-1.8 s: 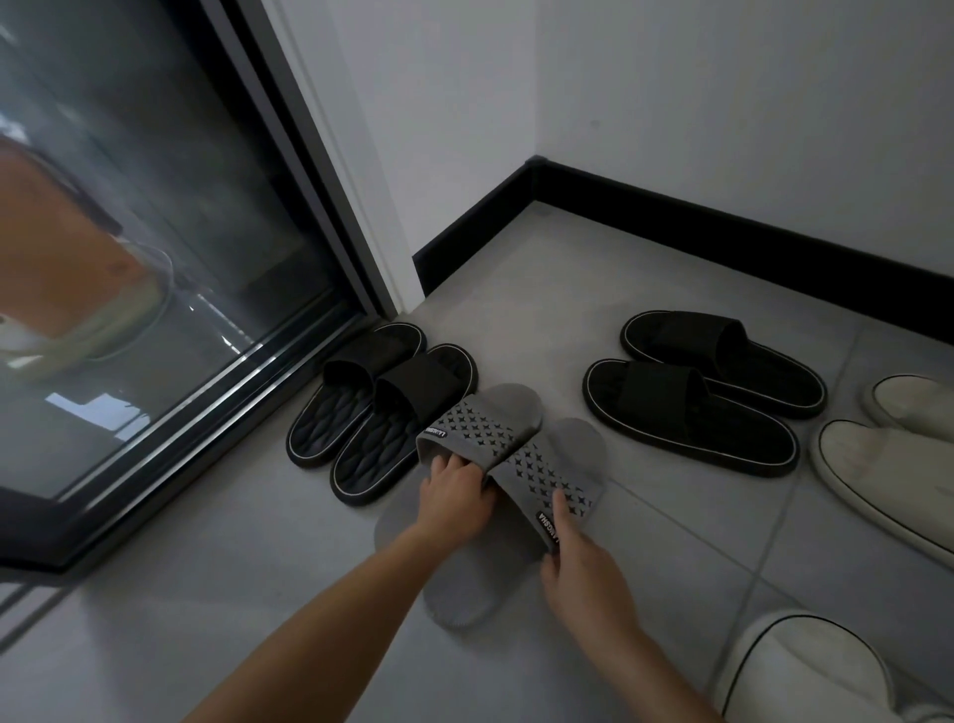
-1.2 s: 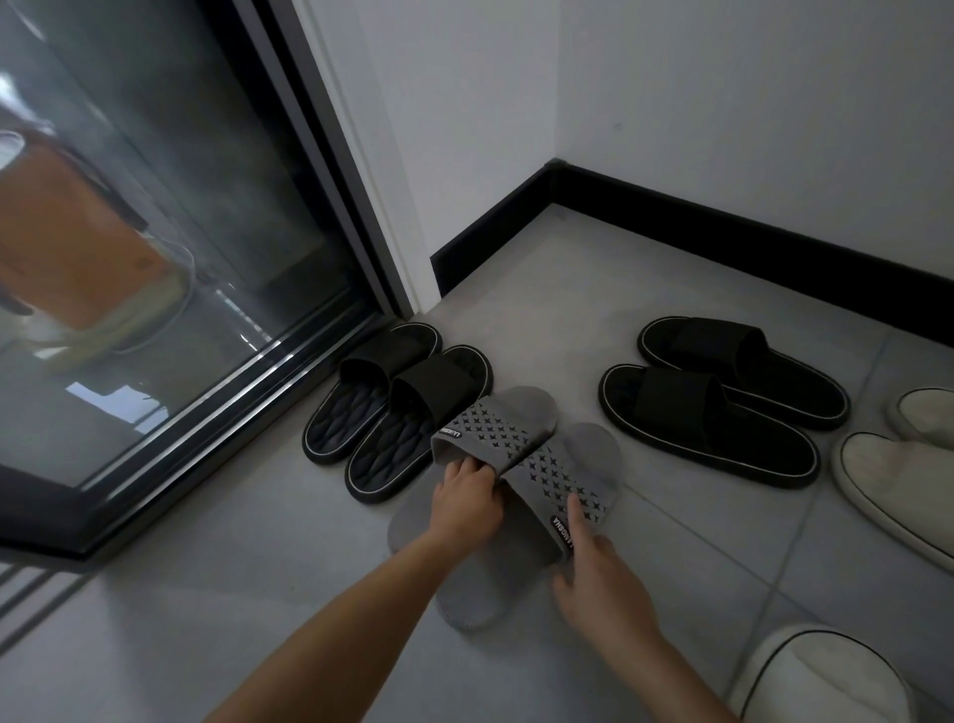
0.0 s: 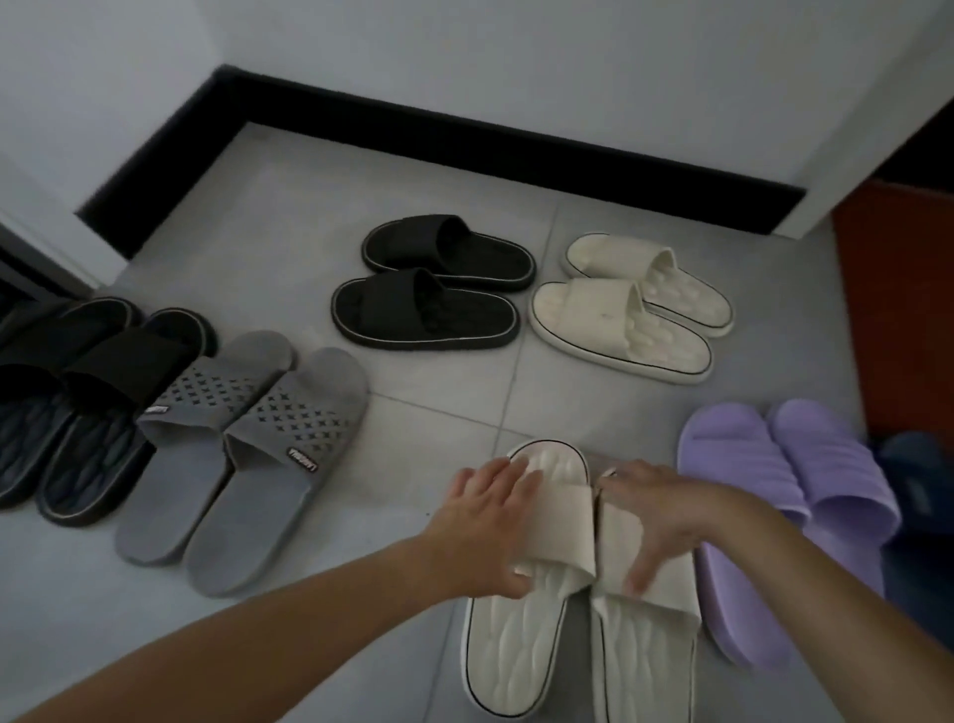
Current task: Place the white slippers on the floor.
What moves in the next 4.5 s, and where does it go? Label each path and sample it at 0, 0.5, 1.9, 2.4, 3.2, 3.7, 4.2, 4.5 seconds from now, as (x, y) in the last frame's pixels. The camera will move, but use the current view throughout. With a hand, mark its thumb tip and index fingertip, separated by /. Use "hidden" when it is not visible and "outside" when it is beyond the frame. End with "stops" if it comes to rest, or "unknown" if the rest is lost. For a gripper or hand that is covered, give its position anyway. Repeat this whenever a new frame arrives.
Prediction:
gray perforated slipper: (279, 462) (279, 462) (279, 462) (279, 462) (279, 462) (279, 462) (275, 472) (266, 485)
white slipper with black trim: (529, 574) (451, 522) (384, 495) (382, 498) (365, 528) (316, 447) stops
white slipper with black trim: (645, 604) (539, 558) (484, 536) (485, 539) (476, 559) (492, 461) stops
left hand: (529, 574)/(536, 466) (420, 506)/(449, 438) (411, 485)/(427, 422) (455, 517)/(436, 417) (444, 546)/(435, 446) (352, 420)/(341, 373) (268, 395)/(264, 366) (258, 410)/(257, 380)
right hand: (625, 592)/(592, 474) (542, 557)/(531, 445) (472, 519)/(475, 425) (474, 522)/(476, 426) (462, 548)/(463, 446) (344, 519)/(368, 411) (276, 473)/(297, 390) (266, 489)/(286, 406)

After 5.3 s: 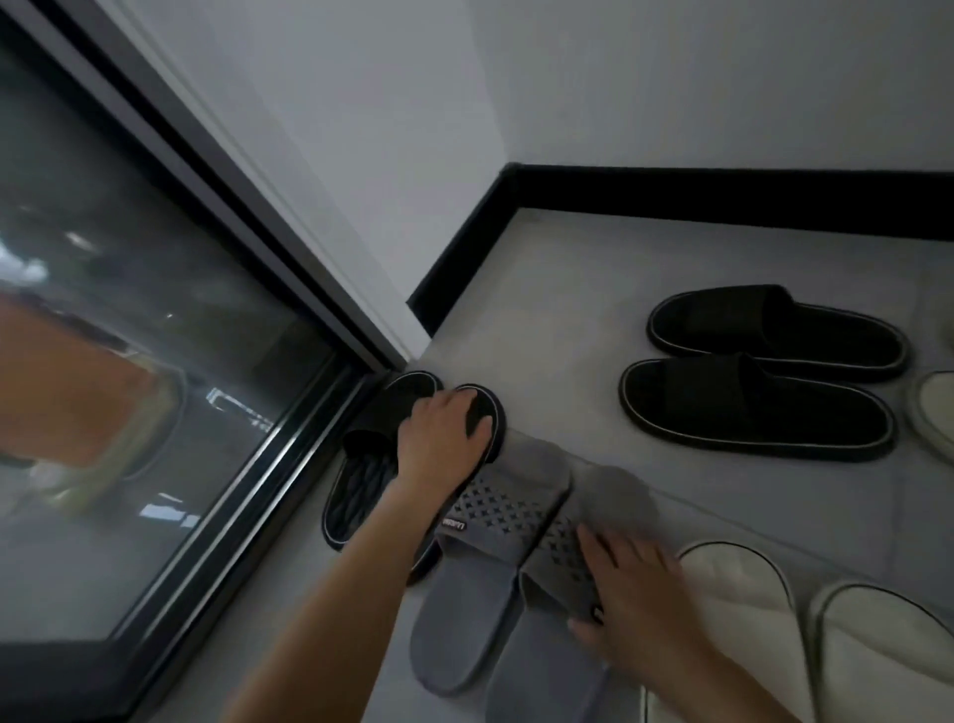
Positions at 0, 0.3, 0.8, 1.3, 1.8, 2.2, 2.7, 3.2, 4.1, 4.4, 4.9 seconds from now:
black quilted slipper: (373, 452) (372, 441) (354, 459) (349, 478) (349, 478) (352, 473) stops
black quilted slipper: (444, 474) (446, 472) (424, 497) (419, 504) (417, 503) (413, 506) stops
left hand: (489, 414)/(473, 393) (484, 435)/(457, 404) (464, 461)/(442, 428) (482, 448)/(450, 408) (393, 517)/(368, 486) (371, 486)/(366, 475) (370, 485)/(368, 471) (368, 481)/(366, 465) (502, 598)/(495, 579) (542, 578)/(529, 547) (522, 593)/(504, 584)
right hand: (562, 608)/(573, 507) (584, 687)/(591, 576) (590, 715)/(599, 591) (560, 621)/(591, 498) (607, 651)/(643, 513) (608, 653)/(642, 515) (609, 674)/(634, 529) outside/(657, 607) (605, 651)/(642, 513) (601, 648)/(628, 513) (635, 685)/(661, 525)

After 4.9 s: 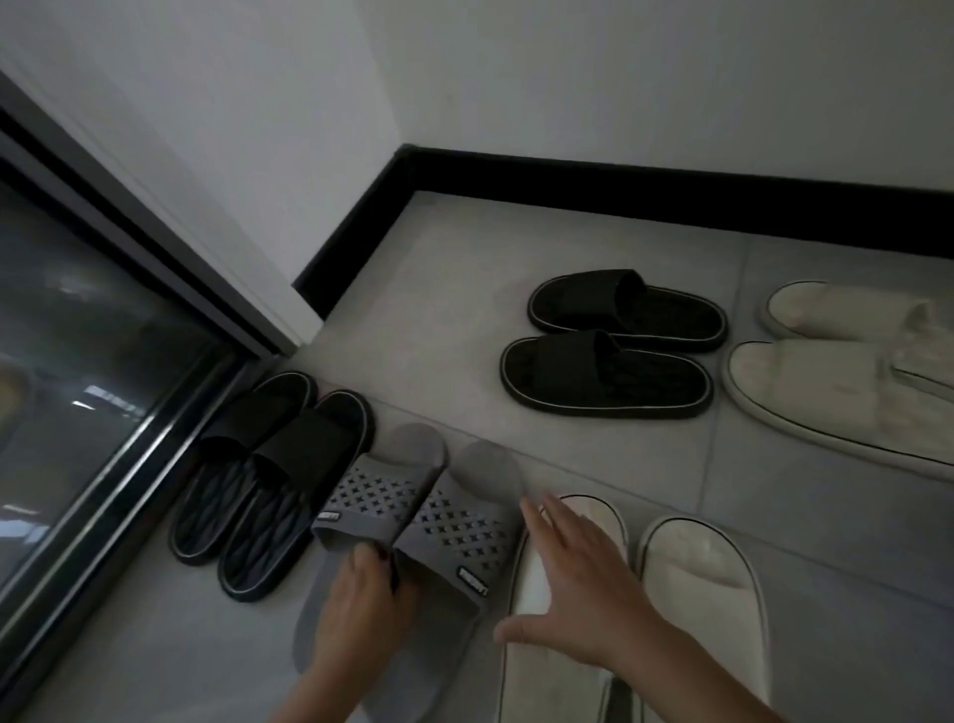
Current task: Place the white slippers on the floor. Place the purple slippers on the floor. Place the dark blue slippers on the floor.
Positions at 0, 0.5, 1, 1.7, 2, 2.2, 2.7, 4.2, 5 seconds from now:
white slipper with black trim: (563, 626) (563, 626) (563, 626) (581, 643) (574, 639) (568, 638) (568, 636) (562, 575) (562, 575)
white slipper with black trim: (704, 634) (704, 634) (704, 634) (698, 670) (691, 676) (684, 679) (683, 681) (697, 650) (697, 650)
left hand: (407, 561)/(392, 555) (408, 551)/(403, 529) (412, 549)/(410, 530) (573, 593)/(623, 522) (565, 587)/(621, 522) (560, 588)/(620, 525) (567, 590)/(624, 520) outside/(853, 644) outside/(929, 621)
right hand: (492, 627)/(525, 486) (600, 669)/(628, 518) (600, 673)/(627, 518) (681, 667)/(693, 553) (675, 673)/(681, 558) (662, 677)/(674, 563) (650, 671)/(678, 555) outside outside

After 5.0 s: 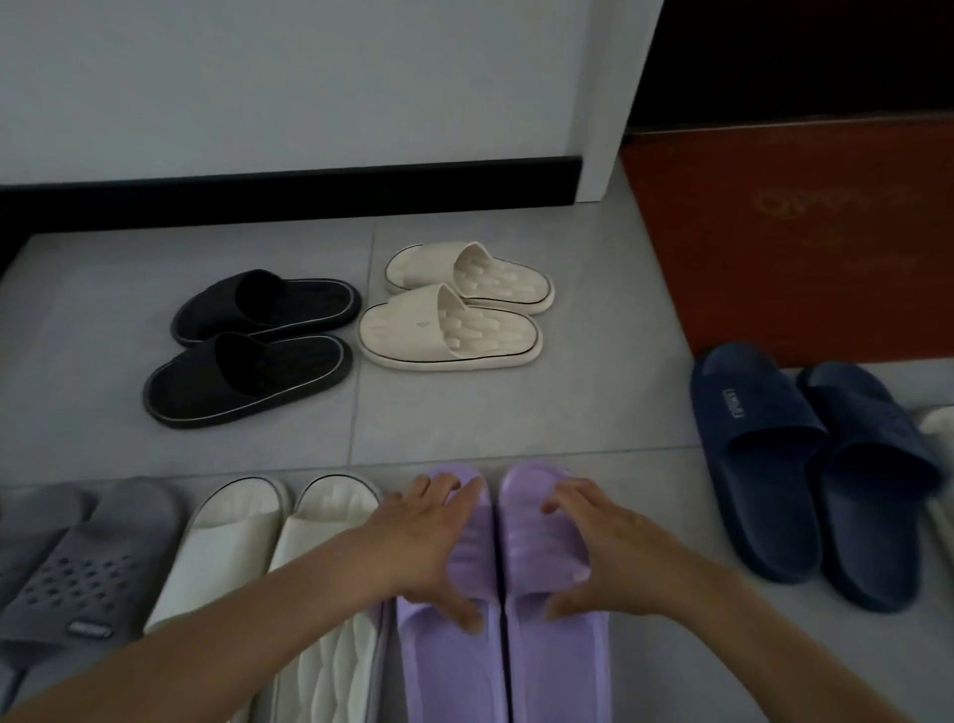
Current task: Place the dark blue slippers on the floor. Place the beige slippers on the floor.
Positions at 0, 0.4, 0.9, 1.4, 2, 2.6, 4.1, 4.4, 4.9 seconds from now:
purple slipper: (452, 599) (467, 545) (467, 545) (467, 545) (467, 545) (467, 545) (467, 545) (467, 545) hidden
purple slipper: (552, 599) (569, 532) stops
dark blue slipper: (756, 459) (756, 459) (749, 466) (666, 566) (675, 578) (663, 506) stops
dark blue slipper: (869, 480) (869, 480) (856, 489) (776, 572) (778, 577) (801, 580) (791, 537) stops
beige slipper with black trim: (941, 470) (941, 470) (941, 470) (941, 470) (941, 470) (941, 470) (936, 577) (925, 579) (923, 581)
left hand: (477, 624)/(482, 473) (723, 506)/(688, 388) (766, 437)/(746, 369) (678, 582)/(663, 493) (684, 588)/(674, 488) (888, 574)/(820, 454) (915, 563)/(871, 472) (902, 562)/(861, 475) (898, 567)/(856, 485)
right hand: (542, 613)/(537, 501) (775, 493)/(735, 419) (845, 457)/(832, 384) (790, 579)/(733, 503) (777, 580)/(724, 492) (914, 515)/(924, 476) (936, 562)/outside (932, 560)/outside outside

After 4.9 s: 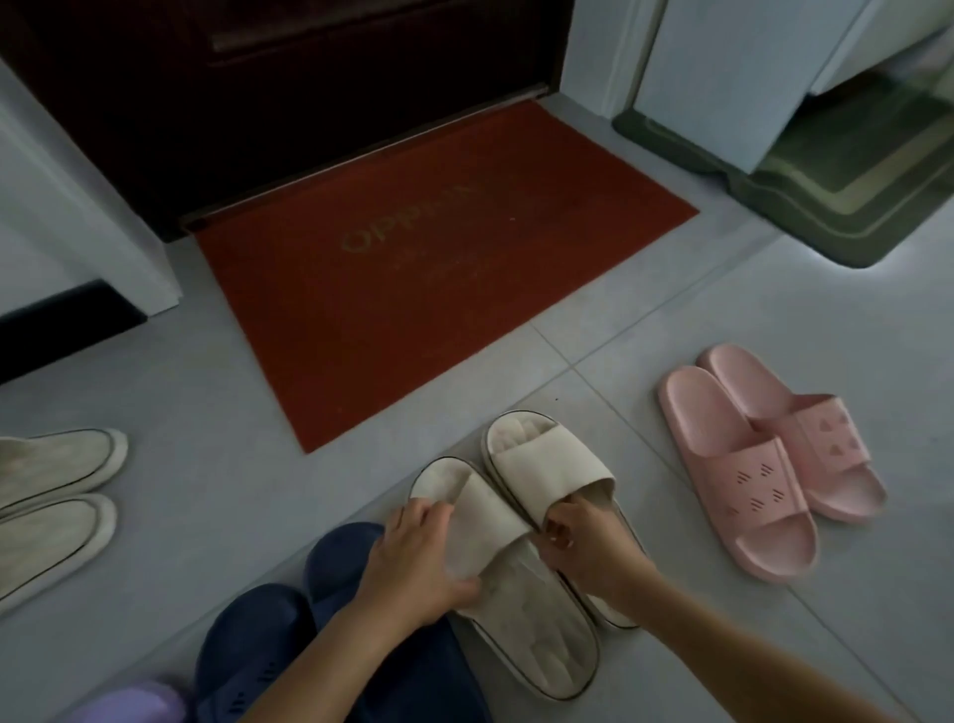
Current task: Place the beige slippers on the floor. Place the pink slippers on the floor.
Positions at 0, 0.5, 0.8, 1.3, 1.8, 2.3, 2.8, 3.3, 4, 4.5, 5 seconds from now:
beige slipper with black trim: (504, 574) (502, 572) (507, 583) (484, 547) stops
pink slipper: (738, 471) (738, 471) (738, 471) (738, 471) (738, 471) (729, 420) (752, 394) (806, 368) (820, 349) (665, 369) (678, 443)
pink slipper: (797, 432) (797, 432) (797, 432) (797, 432) (797, 432) (795, 357) (780, 299) (653, 353) (672, 431) (724, 402) (732, 395)
left hand: (482, 574)/(455, 500) (625, 507)/(593, 435) (524, 493)/(504, 439) (447, 439)/(443, 385) (728, 453)/(697, 421) (721, 406)/(714, 403) (744, 403)/(754, 399) (662, 319)/(589, 316) (670, 401)/(621, 398) (649, 365)/(609, 339) (667, 441)/(639, 428)
right hand: (534, 541)/(560, 549) (751, 430)/(749, 408) (555, 452)/(550, 426) (496, 450)/(508, 400) (767, 452)/(738, 402) (787, 353)/(758, 335) (780, 268)/(792, 282) (706, 336)/(695, 337) (814, 346)/(773, 308) (689, 370)/(651, 288) (746, 360)/(708, 329)

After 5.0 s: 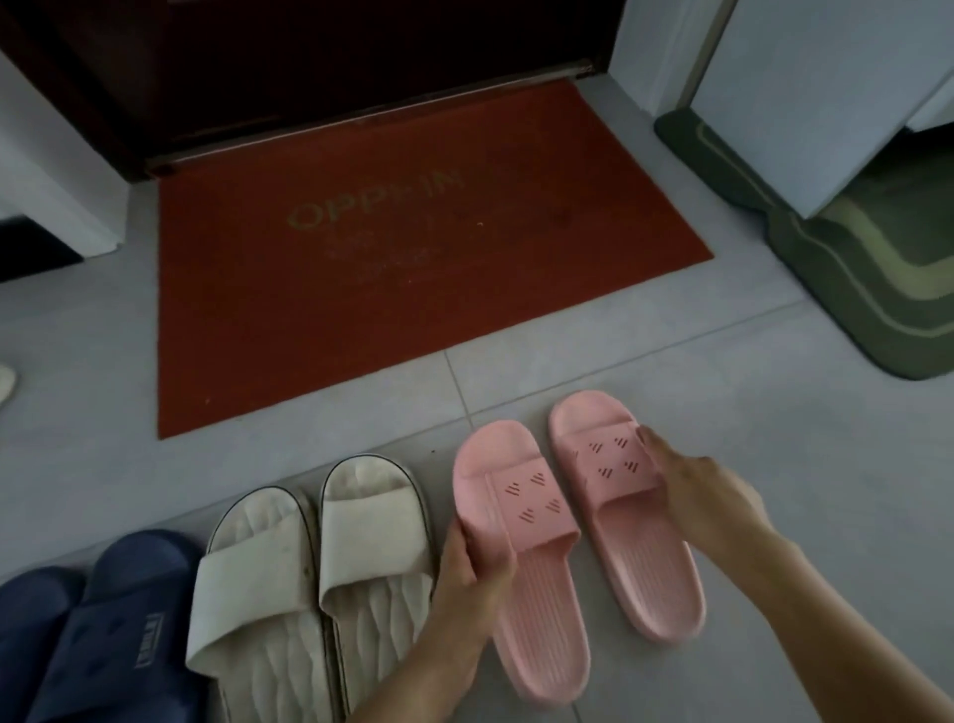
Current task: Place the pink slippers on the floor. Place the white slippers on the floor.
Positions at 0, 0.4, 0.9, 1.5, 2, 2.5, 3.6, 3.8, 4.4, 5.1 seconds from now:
pink slipper: (522, 555) (521, 556) (507, 552) (501, 555) (462, 467) stops
pink slipper: (626, 511) (622, 519) (588, 518) (584, 518) (589, 502) stops
cream white quilted slipper: outside outside outside outside outside outside outside outside (127, 407) (674, 445)
cream white quilted slipper: outside outside outside outside outside outside outside outside (143, 296) (752, 390)
left hand: (516, 545)/(500, 517) (540, 527)/(530, 448) (505, 529)/(490, 454) (501, 532)/(483, 453) (493, 529)/(446, 432) outside outside outside outside (720, 402)/(656, 336)
right hand: (667, 470)/(639, 417) (644, 465)/(602, 419) (613, 468)/(566, 417) (604, 473)/(559, 419) (463, 515)/(453, 407) (116, 575)/(46, 495) outside outside (37, 341)/(82, 354) (712, 389)/(757, 413)

